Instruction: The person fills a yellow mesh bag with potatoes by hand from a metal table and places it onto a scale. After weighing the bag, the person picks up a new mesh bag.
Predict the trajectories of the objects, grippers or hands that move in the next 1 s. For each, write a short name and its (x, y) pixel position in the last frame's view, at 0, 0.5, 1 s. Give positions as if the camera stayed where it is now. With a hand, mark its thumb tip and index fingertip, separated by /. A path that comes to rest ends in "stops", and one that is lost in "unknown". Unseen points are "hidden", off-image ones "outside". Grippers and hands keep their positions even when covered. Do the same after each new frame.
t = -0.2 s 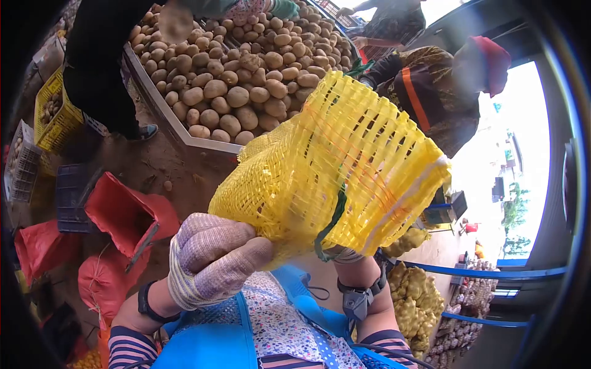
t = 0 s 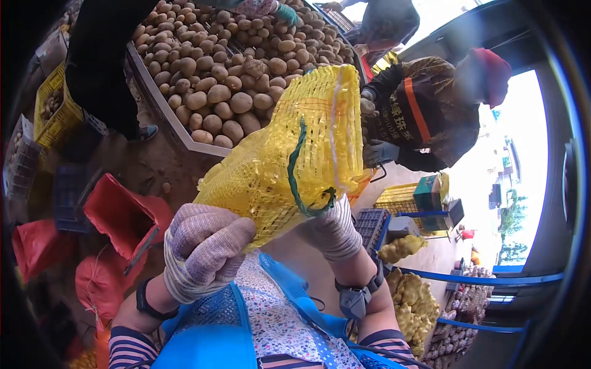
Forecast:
yellow mesh bag: (286, 157) (227, 133) (263, 108)
left hand: (246, 241)/(255, 233) (207, 133)/(217, 119) (252, 47)/(278, 47)
right hand: (270, 217)/(275, 171) (273, 106)/(251, 101) (310, 27)/(294, 22)

